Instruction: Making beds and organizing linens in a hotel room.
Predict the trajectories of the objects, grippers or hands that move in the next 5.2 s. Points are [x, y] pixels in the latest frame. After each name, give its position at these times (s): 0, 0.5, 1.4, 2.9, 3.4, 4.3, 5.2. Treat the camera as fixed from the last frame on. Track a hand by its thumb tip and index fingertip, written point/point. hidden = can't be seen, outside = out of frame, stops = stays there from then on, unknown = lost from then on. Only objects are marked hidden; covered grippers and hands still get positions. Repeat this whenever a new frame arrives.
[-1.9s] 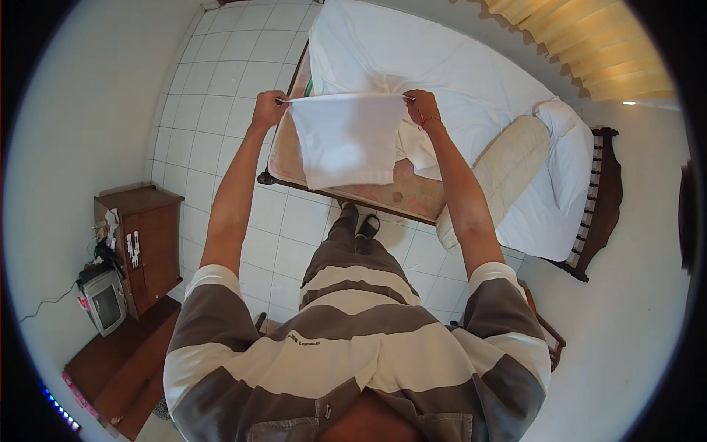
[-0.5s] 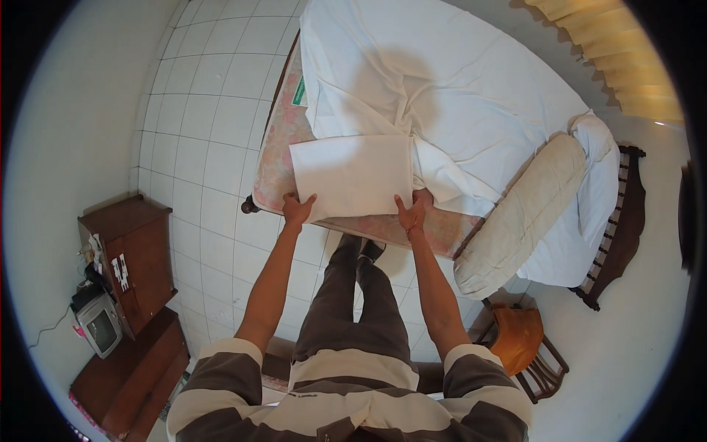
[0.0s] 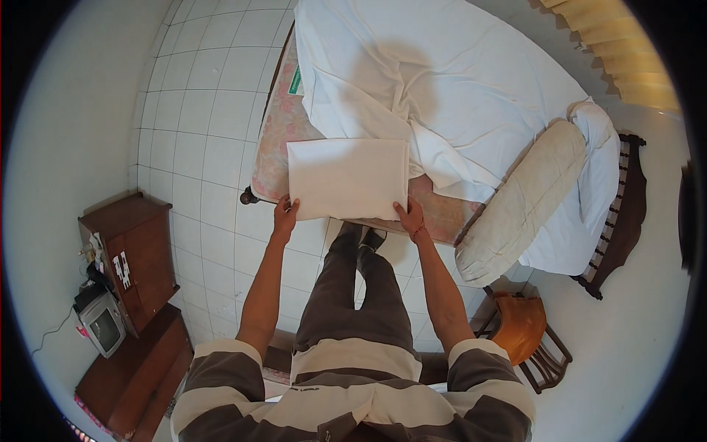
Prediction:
white cloth cover: [348, 179] [347, 180] [372, 183] [290, 165] stops
long beige bolster: [523, 201] [523, 201] [523, 201] [523, 201] [528, 199] [544, 270] [498, 438]
left hand: [301, 200]/[297, 197] [298, 204]/[294, 198] [387, 214]/[388, 202] [274, 193]/[267, 184] [244, 204]/[226, 194] [398, 223]/[392, 221] [511, 231]/[503, 223]
right hand: [395, 202]/[396, 195] [393, 208]/[394, 202] [388, 212]/[385, 200] [315, 204]/[320, 192] [495, 237]/[519, 258] [540, 303]/[551, 295] outside

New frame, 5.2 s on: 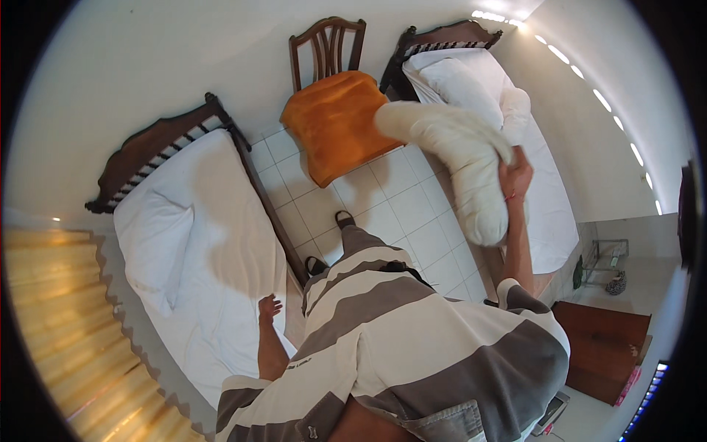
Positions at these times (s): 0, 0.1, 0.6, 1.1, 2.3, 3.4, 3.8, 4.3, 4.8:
long beige bolster: [462, 155] [493, 130] [498, 101] hidden hidden hidden hidden hidden hidden
white pillowcase: [158, 250] [158, 250] [158, 250] [158, 250] [156, 251] [194, 305] [182, 328] [192, 323] [192, 317]
stained cream pillow: [158, 250] [158, 250] [158, 250] [158, 250] [156, 251] [194, 305] [186, 319] [185, 313] [193, 304]
left hand: [273, 293]/[275, 296] [260, 288]/[263, 291] [277, 237]/[279, 239] [289, 257]/[293, 258] [381, 279]/[384, 273] [201, 356]/[203, 351] [195, 351]/[196, 352] [184, 357]/[184, 360] [198, 326]/[189, 352]
right hand: [502, 156]/[509, 148] [527, 139]/[536, 130] [494, 116]/[502, 108] [299, 173]/[297, 172] [185, 228]/[195, 222] [217, 211]/[217, 208] [171, 295]/[165, 301] [156, 328]/[141, 329] [190, 313]/[173, 312]

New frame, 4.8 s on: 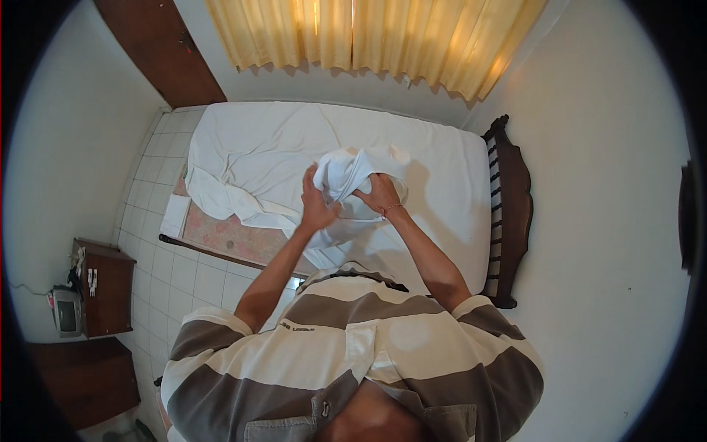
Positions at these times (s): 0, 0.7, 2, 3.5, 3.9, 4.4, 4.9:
white pillowcase: [348, 188] [336, 187] [297, 207] [291, 178] [241, 162] [229, 222] [188, 176]
stained cream pillow: [358, 199] [333, 209] [333, 215] [412, 178] [402, 170] [502, 181] [452, 202]
left hand: [336, 194]/[321, 167] [279, 181]/[277, 170] [323, 194]/[322, 179] [200, 160]/[208, 166] [173, 163]/[180, 167] [141, 173]/[147, 184] [173, 119]/[171, 131]
right hand: [352, 193]/[365, 173] [342, 227]/[336, 198] [327, 245]/[321, 216] [516, 165]/[519, 152] [547, 171]/[545, 156] [612, 229]/[604, 212] [526, 190]/[518, 188]

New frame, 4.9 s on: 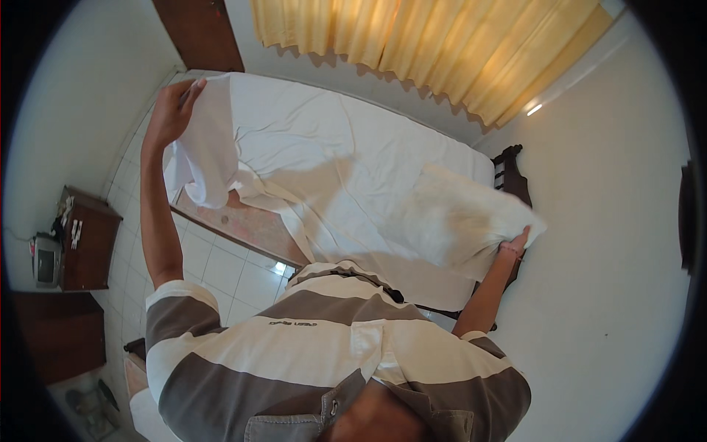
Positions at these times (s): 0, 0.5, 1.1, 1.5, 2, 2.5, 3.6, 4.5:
white pillowcase: [205, 146] [255, 135] [251, 166] [207, 156] [200, 161] [292, 161] [368, 166] [343, 133]
stained cream pillow: [458, 221] [429, 240] stops
left hand: [203, 82]/[196, 94] [175, 38]/[189, 49] [170, 53]/[183, 70] [151, 70]/[168, 84] [118, 65]/[134, 77] [201, 107]/[207, 113] [267, 135]/[271, 128] [266, 84]/[266, 84]
right hand: [528, 224]/[520, 220] [398, 200]/[402, 183] [349, 185]/[349, 183] [308, 187]/[287, 179] [304, 190]/[301, 182] [362, 137]/[349, 125] [480, 105]/[473, 100] [419, 111]/[419, 111]

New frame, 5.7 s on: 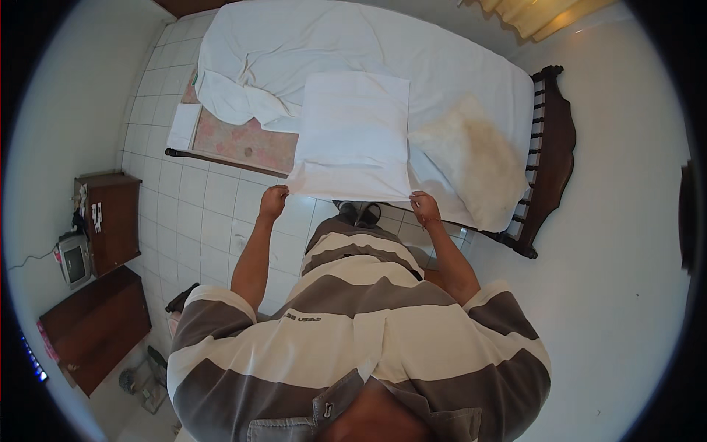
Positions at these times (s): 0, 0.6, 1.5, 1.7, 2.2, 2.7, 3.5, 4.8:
white pillowcase: [353, 138] [356, 134] [353, 128] [352, 128] [353, 122] [357, 66] [353, 112] [350, 153]
left hand: [286, 194]/[288, 190] [286, 177]/[285, 174] [304, 100]/[301, 98] [305, 101]/[303, 98] [302, 99]/[300, 97] [273, 83]/[274, 78] [273, 100]/[272, 96] [305, 200]/[296, 201]
right hand: [412, 202]/[411, 198] [421, 179]/[421, 176] [407, 101]/[407, 101] [405, 100]/[406, 98] [412, 102]/[414, 101] [440, 77]/[438, 73] [434, 105]/[434, 98] [385, 161]/[387, 159]

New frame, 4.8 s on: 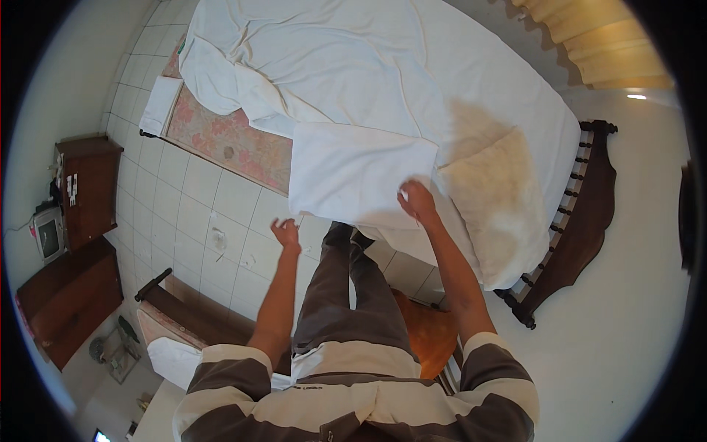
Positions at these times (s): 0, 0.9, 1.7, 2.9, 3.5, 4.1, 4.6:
white pillowcase: [359, 175] [355, 177] [355, 176] [372, 124] [369, 166] [368, 169] [308, 175]
left hand: [293, 218]/[282, 216] [352, 213]/[354, 219] [364, 207]/[360, 211] [293, 105]/[300, 94] [322, 196]/[324, 186] [323, 185]/[321, 182] [257, 186]/[268, 177]
right hand: [401, 195]/[403, 192] [370, 138]/[375, 133] [376, 138]/[378, 134] [448, 118]/[450, 109] [400, 212]/[404, 204] [405, 204]/[406, 207] [380, 163]/[376, 166]

